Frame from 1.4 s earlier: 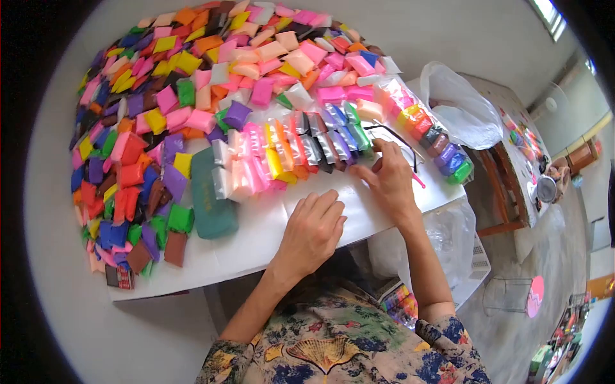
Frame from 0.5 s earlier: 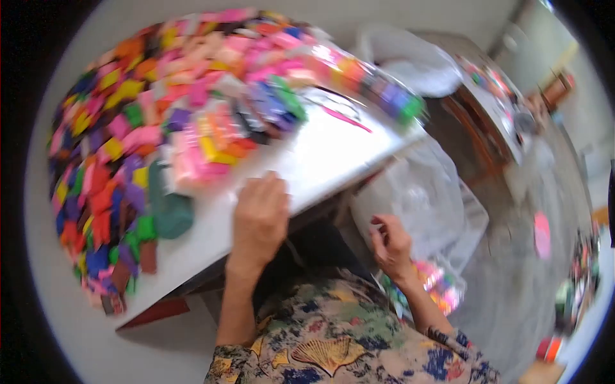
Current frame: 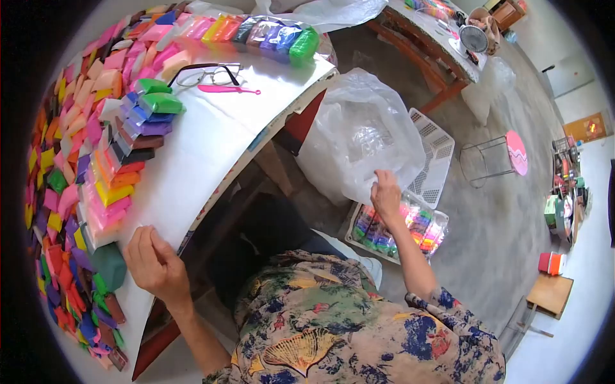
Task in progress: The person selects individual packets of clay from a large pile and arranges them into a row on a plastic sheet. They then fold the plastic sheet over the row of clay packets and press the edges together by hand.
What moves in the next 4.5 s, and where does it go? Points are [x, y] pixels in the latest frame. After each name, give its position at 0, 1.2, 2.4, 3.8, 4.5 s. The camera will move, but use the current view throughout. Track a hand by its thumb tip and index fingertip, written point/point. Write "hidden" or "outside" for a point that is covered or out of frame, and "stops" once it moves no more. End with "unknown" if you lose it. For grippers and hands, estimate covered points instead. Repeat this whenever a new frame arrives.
clear plastic sheet: hidden [366, 142] [376, 156] [270, 265] [172, 264]
left hand: [150, 234]/[148, 227] [148, 240]/[146, 228] [151, 236]/[147, 227] [164, 270]/[142, 241] [116, 288]/[118, 289]
right hand: [377, 183]/[376, 172] [362, 163]/[364, 161] [396, 127]/[399, 126] [455, 215]/[452, 208] [233, 161]/[230, 159]

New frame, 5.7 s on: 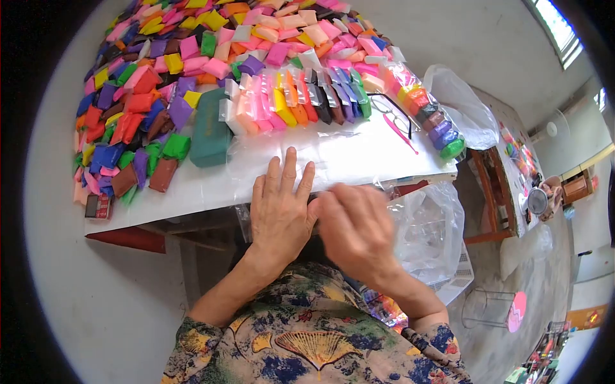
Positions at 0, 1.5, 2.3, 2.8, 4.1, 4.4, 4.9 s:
clear plastic sheet: [307, 182] [313, 183] [326, 179] [313, 181] [310, 179] [306, 178] [303, 175]
left hand: [320, 201]/[309, 165] [286, 188]/[266, 157] [316, 194]/[309, 156] [294, 188]/[272, 155] [334, 193]/[322, 152] [345, 195]/[336, 150] [342, 187]/[343, 153]
right hand: [319, 215]/[326, 189] [338, 176]/[359, 147] [350, 177]/[372, 147] [340, 177]/[356, 147] [350, 169]/[360, 143] [348, 169]/[355, 143] [353, 169]/[359, 147]

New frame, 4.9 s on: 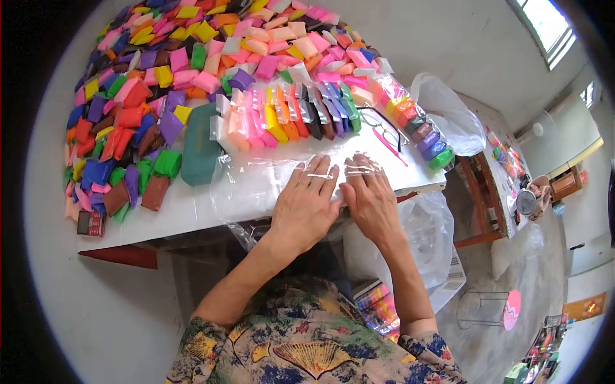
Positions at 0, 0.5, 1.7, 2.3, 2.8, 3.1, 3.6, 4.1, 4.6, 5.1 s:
purple, blue and green clay packets: [346, 118] [346, 118] [352, 120] [368, 197] [365, 179] [365, 171] [368, 167] [372, 164] [364, 163] [357, 163]
left hand: [335, 203]/[334, 169] [336, 204]/[333, 169] [336, 202]/[337, 167] [338, 197]/[342, 151] [332, 198]/[336, 154] [331, 203]/[338, 173] [357, 185]/[356, 159] [358, 186]/[358, 159] [344, 193]/[347, 165] [274, 189]/[264, 163]
right hand: [345, 184]/[350, 162] [343, 121]/[368, 105] [351, 125]/[368, 117] [366, 210]/[391, 189] [359, 192]/[385, 180] [360, 176]/[385, 171] [359, 184]/[388, 170] [378, 184]/[394, 171] [355, 174]/[366, 149] [358, 175]/[360, 149]

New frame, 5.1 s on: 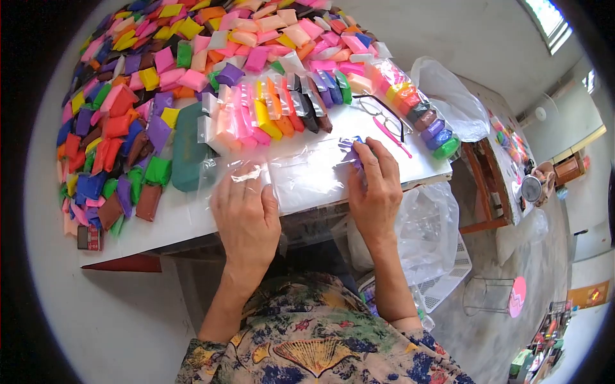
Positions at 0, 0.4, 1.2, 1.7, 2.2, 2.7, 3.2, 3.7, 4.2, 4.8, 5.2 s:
black and brown clay packets: [316, 116] [316, 116] [316, 116] [316, 116] [316, 116] [311, 115] [312, 105] [374, 180] [351, 181] [341, 163] [338, 159]
left hand: [269, 191]/[256, 163] [299, 208]/[284, 173] [348, 195]/[347, 158] [355, 196]/[346, 152] [354, 198]/[348, 161] [354, 199]/[347, 163] [352, 199]/[348, 168] [338, 193]/[343, 167] [318, 185]/[334, 141] [319, 189]/[317, 160] [320, 182]/[318, 150]
right hand: [359, 171]/[360, 143] [355, 166]/[364, 141] [370, 183]/[392, 166] [367, 174]/[387, 164] [354, 143]/[371, 130] [304, 114]/[328, 114] [321, 106]/[334, 103] [379, 191]/[387, 179] [355, 199]/[372, 183] [338, 183]/[356, 175] [343, 180]/[354, 170]

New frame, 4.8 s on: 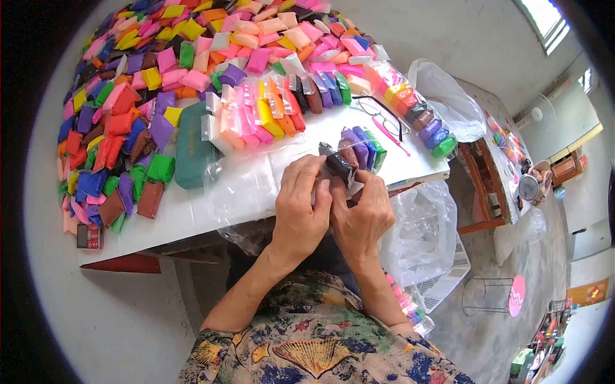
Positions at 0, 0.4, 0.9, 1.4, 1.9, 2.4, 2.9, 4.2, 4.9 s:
black and brown clay packets: [342, 160] [339, 156] [337, 154] [334, 154] [331, 153] stops
orange and red clay packets: [292, 118] [292, 118] [292, 118] [290, 122] [290, 108] [333, 186] [317, 172] hidden [298, 157]
pink and yellow clay packets: [268, 123] [268, 123] [268, 123] [268, 123] [268, 123] [268, 123] [268, 123] [257, 112] [306, 182]
left hand: [321, 186]/[319, 157] [322, 179]/[320, 147] [329, 182]/[321, 154] [330, 185]/[325, 153] [327, 188]/[325, 160] [301, 193]/[306, 148] [290, 202]/[293, 172] [295, 203]/[299, 167] [286, 193]/[276, 153]
right hand: [340, 180]/[356, 172] [344, 177]/[355, 167] [368, 160]/[378, 150] [275, 113]/[305, 112] [289, 110]/[304, 109] [331, 200]/[346, 180] [319, 189]/[338, 175] [258, 122]/[277, 120] [312, 193]/[323, 175]

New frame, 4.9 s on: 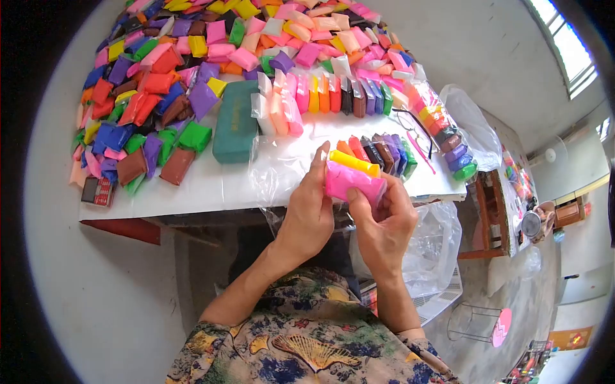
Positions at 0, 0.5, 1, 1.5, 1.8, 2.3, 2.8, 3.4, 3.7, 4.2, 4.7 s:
pink and yellow clay packets: [354, 179] [345, 172] [336, 156] [336, 154] stops
peach and light pink clay packets: [285, 117] [285, 117] [285, 117] [284, 116] [287, 110] [316, 77] [338, 182] [319, 161] [316, 153] [311, 153] [312, 163]
left hand: [326, 186]/[325, 145] [321, 198]/[324, 156] [318, 198]/[319, 158] [328, 201]/[339, 170] [339, 202]/[338, 169] [330, 205]/[328, 163] [307, 198]/[307, 146] [303, 205]/[303, 165] [299, 195]/[300, 154] [310, 184]/[294, 150] [310, 178]/[304, 165]
right hand: [354, 190]/[366, 176] [343, 189]/[363, 178] [334, 193]/[347, 189] [262, 106]/[306, 112] [280, 105]/[303, 106] [310, 89]/[333, 91] [334, 195]/[354, 178] [315, 177]/[339, 161] [312, 178]/[326, 167] [303, 106]/[320, 105] [268, 106]/[276, 104]

